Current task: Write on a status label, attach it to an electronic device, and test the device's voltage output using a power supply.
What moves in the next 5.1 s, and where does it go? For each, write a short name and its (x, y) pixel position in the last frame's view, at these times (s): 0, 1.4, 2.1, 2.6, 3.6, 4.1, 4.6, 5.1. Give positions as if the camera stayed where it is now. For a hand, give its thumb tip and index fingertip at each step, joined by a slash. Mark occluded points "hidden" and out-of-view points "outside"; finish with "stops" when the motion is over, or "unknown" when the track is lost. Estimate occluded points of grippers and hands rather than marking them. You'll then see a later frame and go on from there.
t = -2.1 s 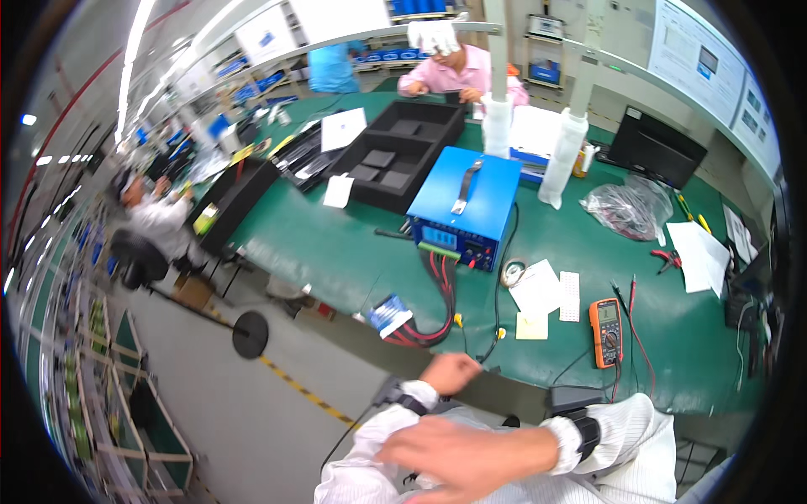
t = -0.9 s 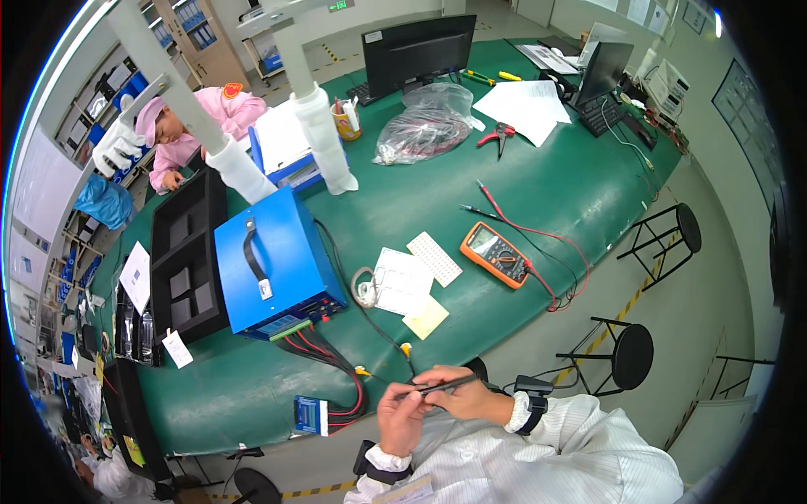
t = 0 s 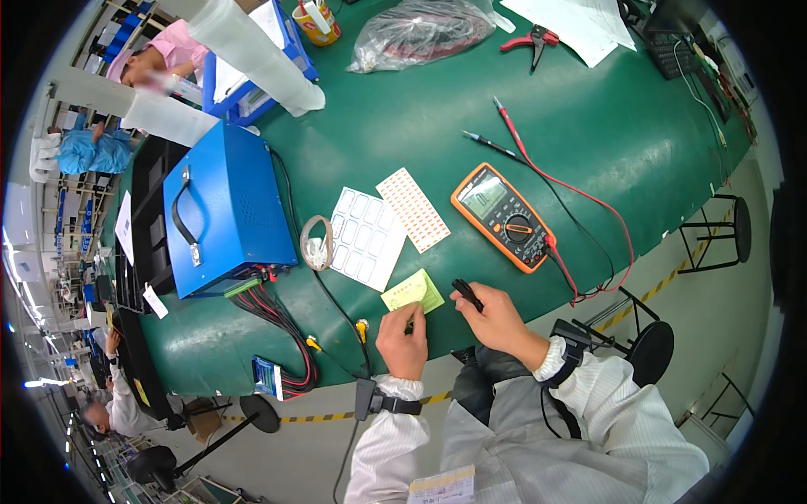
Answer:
black marker pen: (469, 296) (421, 360) hidden hidden (496, 328) (507, 320) (522, 346) (526, 303)
light green status card: (410, 292) (438, 326) (471, 329) (472, 347) (475, 306) stops
left hand: (420, 312)/(415, 305) (431, 339)/(427, 332) (455, 332)/(437, 308) (447, 343)/(440, 328) (448, 314)/(441, 304) (476, 347)/(472, 331) (479, 365)/(478, 356) (443, 341)/(445, 333)
right hand: (460, 300)/(459, 297) (453, 315)/(465, 317) (497, 329)/(497, 322) (499, 366)/(486, 366) (506, 295)/(510, 287) (526, 303)/(498, 327) (500, 340)/(503, 348) (519, 299)/(516, 313)

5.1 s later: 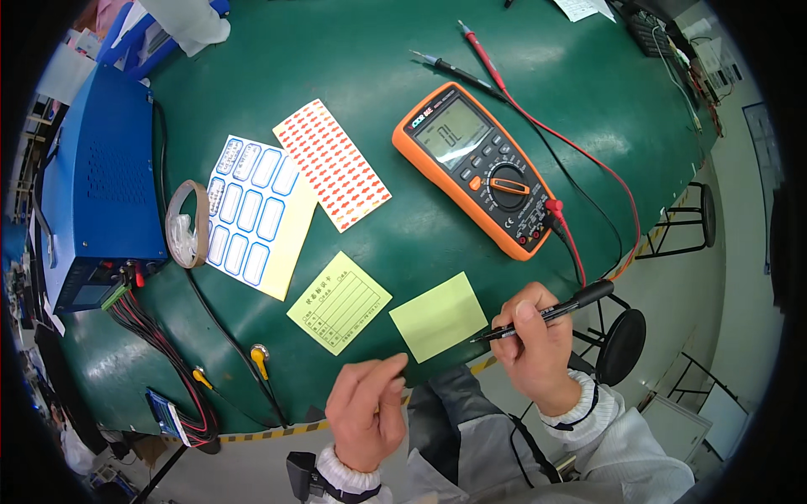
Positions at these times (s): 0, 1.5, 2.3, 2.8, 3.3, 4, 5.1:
black marker pen: (545, 314) (480, 375) (479, 373) (478, 373) (479, 371) (503, 365) (494, 366)
left hand: (391, 376)/(392, 364) (423, 358)/(403, 321) stops
right hand: (516, 304)/(509, 326) (433, 359)/(438, 343) (432, 354)/(438, 342) (431, 355)/(437, 342) (433, 354)/(439, 342) (446, 356)/(455, 342) (442, 351)/(450, 336)

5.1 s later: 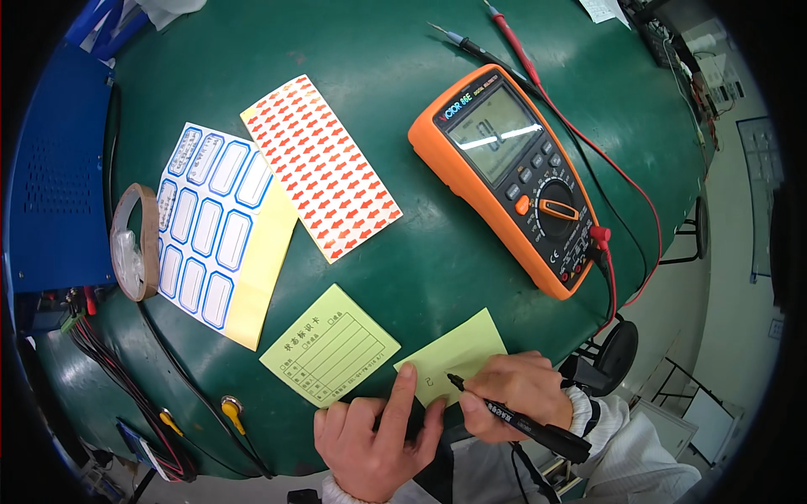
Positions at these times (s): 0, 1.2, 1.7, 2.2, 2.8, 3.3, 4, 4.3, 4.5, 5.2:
black marker pen: (520, 420) (518, 421) (516, 422) (515, 420) (517, 421) (518, 419) (537, 406) (526, 418) stops
right hand: (457, 401)/(469, 386) (459, 402)/(470, 387) (456, 401)/(466, 386) (457, 399)/(466, 385) (459, 401)/(470, 385) (459, 397)/(472, 382) (471, 398)/(484, 377) (467, 399)/(481, 382) stops

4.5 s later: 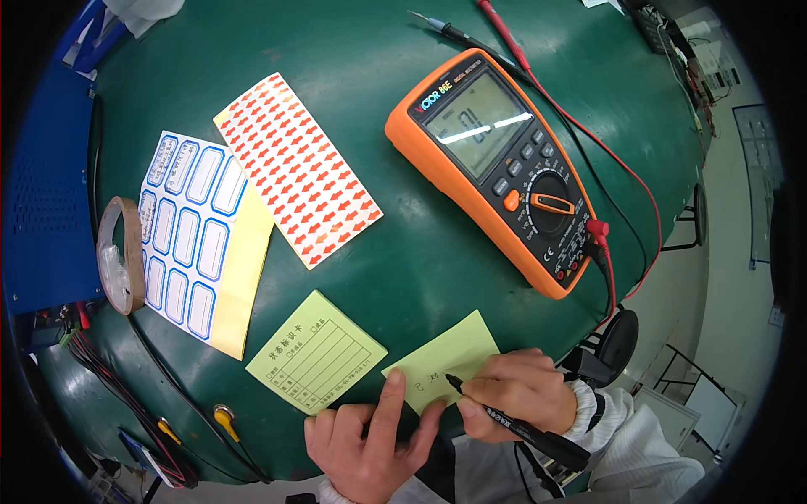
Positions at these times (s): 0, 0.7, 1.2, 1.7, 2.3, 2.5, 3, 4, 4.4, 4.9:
black marker pen: (517, 426) (516, 423) (515, 423) (530, 417) (517, 417) (521, 422) (519, 417) (522, 412) (550, 418) (562, 498)
left hand: (434, 406)/(399, 372) (434, 406)/(399, 373) (434, 405)/(400, 372) (434, 406)/(402, 372) (432, 406)/(401, 373) (432, 406)/(399, 373) (433, 406)/(401, 372) (435, 405)/(400, 372) (422, 417)/(394, 384) (433, 447)/(422, 434)
right hand: (458, 406)/(468, 389) (459, 403)/(469, 387) (460, 401)/(470, 385) (467, 398)/(477, 381) (463, 395)/(475, 379) (464, 397)/(476, 381) (463, 396)/(475, 380) (464, 392)/(478, 376) (481, 398)/(494, 381) (475, 469)/(489, 453)

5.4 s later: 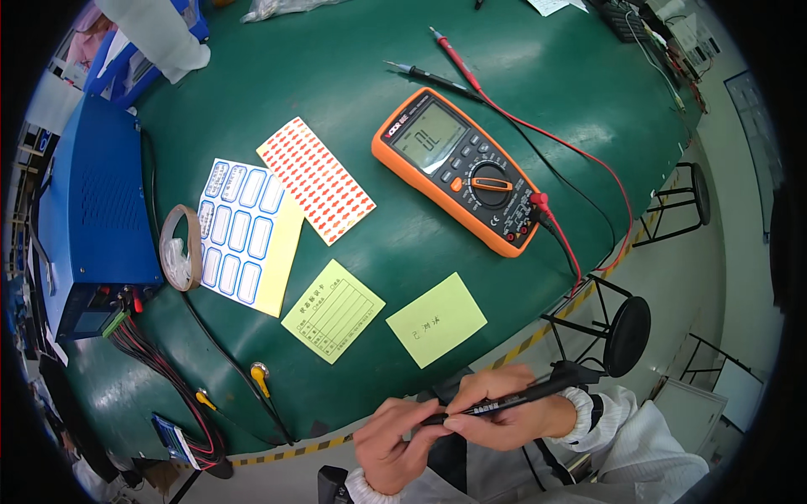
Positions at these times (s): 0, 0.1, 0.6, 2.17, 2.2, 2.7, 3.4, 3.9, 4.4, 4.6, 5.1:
black marker pen: (511, 399) (506, 398) (475, 407) (277, 234) (280, 230) (230, 214) (230, 212) (230, 212) hidden hidden hidden
light green status card: (436, 320) (436, 320) (436, 320) (413, 306) (411, 309) (407, 314) (434, 338) (525, 385) (687, 278) (699, 253) (705, 167)
left hand: (446, 423)/(433, 406) (440, 430)/(429, 409) (425, 417)/(413, 406) (307, 271)/(287, 262) (307, 266)/(282, 258) (252, 236)/(245, 238) (360, 370)/(371, 369) (509, 404)/(513, 394) (682, 299)/(676, 291) (693, 258)/(687, 251) (699, 165)/(694, 164)
right hand: (449, 425)/(456, 414) (446, 431)/(451, 419) (432, 411)/(424, 405) (415, 350)/(406, 327) (423, 348)/(413, 324) (435, 357)/(416, 306) (466, 359)/(456, 346) (542, 415)/(537, 399) (683, 289)/(676, 291) (699, 263)/(693, 268) (710, 177)/(706, 181)

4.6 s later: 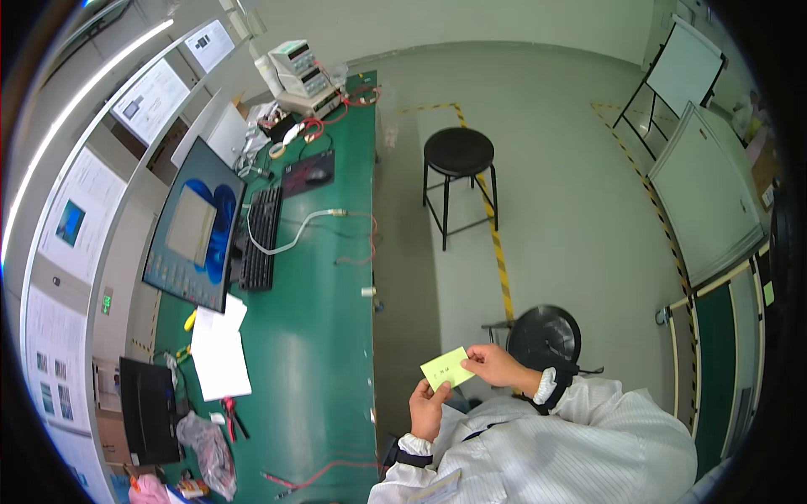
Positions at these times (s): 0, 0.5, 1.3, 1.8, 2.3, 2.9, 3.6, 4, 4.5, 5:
light green status card: (448, 369) (393, 263) (361, 194) (349, 186) stops
cream masking tape roll: (276, 150) (276, 150) (278, 148) (281, 144) (287, 110) (290, 107) (283, 117) (286, 100) (292, 112) (297, 115)
left hand: (445, 383)/(442, 375) (390, 266)/(391, 265) (361, 200)/(355, 205) (309, 161)/(297, 178) (313, 134)/(281, 134) (311, 140)/(295, 133) (299, 140)/(289, 135) (305, 128)/(296, 121) (308, 134)/(298, 137) (312, 137)/(306, 143)
right hand: (461, 364)/(464, 367) (405, 255)/(410, 258) (289, 161)/(285, 161) (303, 152)/(299, 153) (307, 123)/(298, 122) (305, 119)/(300, 118) (307, 112)/(306, 110) (300, 115)/(297, 113) (308, 119)/(309, 118) (309, 118)/(310, 117)

